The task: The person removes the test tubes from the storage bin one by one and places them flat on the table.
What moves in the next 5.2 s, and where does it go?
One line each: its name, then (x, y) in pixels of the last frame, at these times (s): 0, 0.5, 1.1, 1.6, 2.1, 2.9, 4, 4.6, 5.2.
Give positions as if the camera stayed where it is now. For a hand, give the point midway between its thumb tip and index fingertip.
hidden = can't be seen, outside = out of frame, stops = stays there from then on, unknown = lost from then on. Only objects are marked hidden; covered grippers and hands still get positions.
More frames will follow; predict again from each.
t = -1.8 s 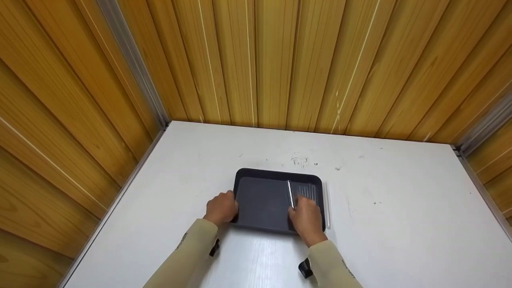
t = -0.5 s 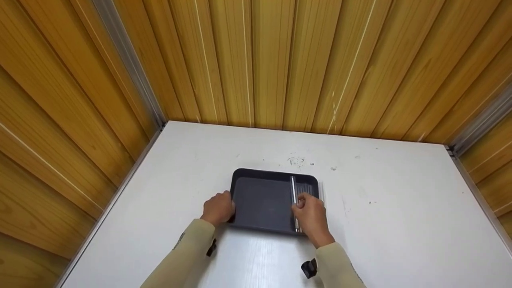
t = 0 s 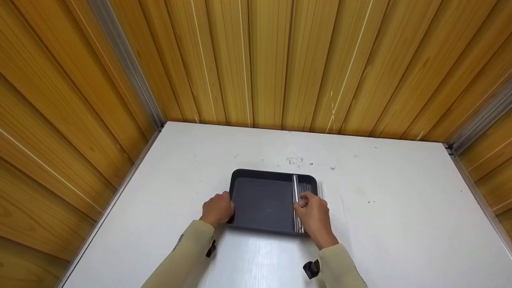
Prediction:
clear glass test tube: (298, 202) (303, 196) (310, 198) (315, 197) (319, 198) (327, 200) (329, 204) stops
right hand: (301, 203) (307, 200) (314, 199) (319, 198) (323, 199) (331, 201) (334, 206) stops

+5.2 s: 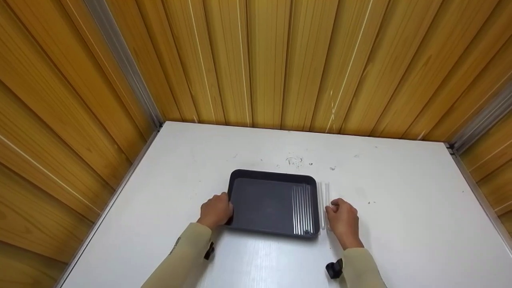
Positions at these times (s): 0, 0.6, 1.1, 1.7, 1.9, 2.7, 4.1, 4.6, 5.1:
right hand: (334, 208) (336, 206) (332, 204) (321, 205) (319, 205) (309, 206) (299, 210) (296, 211) (293, 211)

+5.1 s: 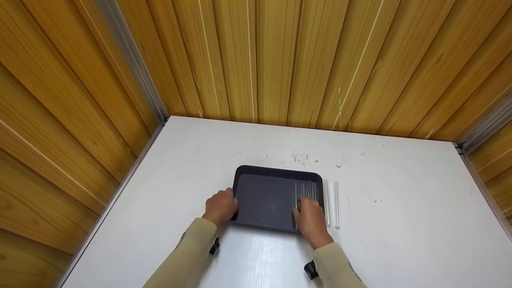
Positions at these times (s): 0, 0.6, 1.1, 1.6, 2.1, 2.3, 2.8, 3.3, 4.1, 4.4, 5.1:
clear glass test tube: (298, 206) (293, 206) (293, 206) (295, 204) (298, 204) (300, 203) (306, 203) (314, 202) (327, 200) (331, 201) (334, 203)
right hand: (299, 208) (296, 211) (296, 212) (298, 209) (301, 205) (304, 204) (310, 205) (318, 203) (332, 202) (335, 202) (339, 204)

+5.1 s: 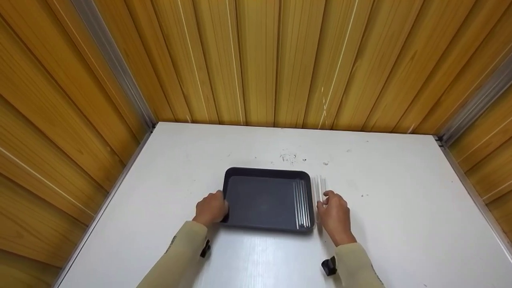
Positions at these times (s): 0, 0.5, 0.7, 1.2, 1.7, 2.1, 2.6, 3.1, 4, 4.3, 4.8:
right hand: (326, 200) (325, 200) (324, 200) (322, 199) (322, 199) (320, 199) (312, 197) (306, 200) (302, 203) (301, 203) (298, 206)

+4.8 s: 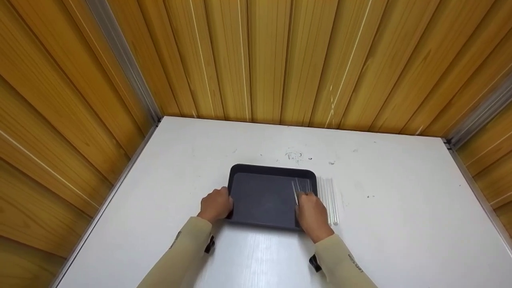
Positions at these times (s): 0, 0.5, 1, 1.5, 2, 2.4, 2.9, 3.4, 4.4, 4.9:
clear glass test tube: (302, 202) (299, 203) (298, 203) (298, 203) (299, 202) (302, 199) (306, 197) (311, 197) (322, 198) (326, 199)
clear glass test tube: (298, 204) (296, 204) (293, 204) (284, 207) stops
right hand: (303, 205) (302, 204) (303, 205) (302, 208) (301, 204) (305, 200) (310, 197) (315, 197) (325, 197) (329, 199)

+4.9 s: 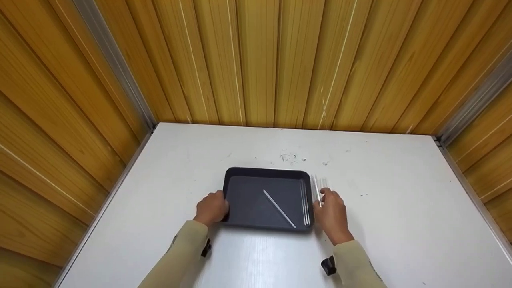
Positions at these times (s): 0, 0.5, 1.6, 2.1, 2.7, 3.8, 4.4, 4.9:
right hand: (322, 198) (328, 200) (327, 201) (328, 201) (326, 200) (301, 201) (293, 208) (289, 213)

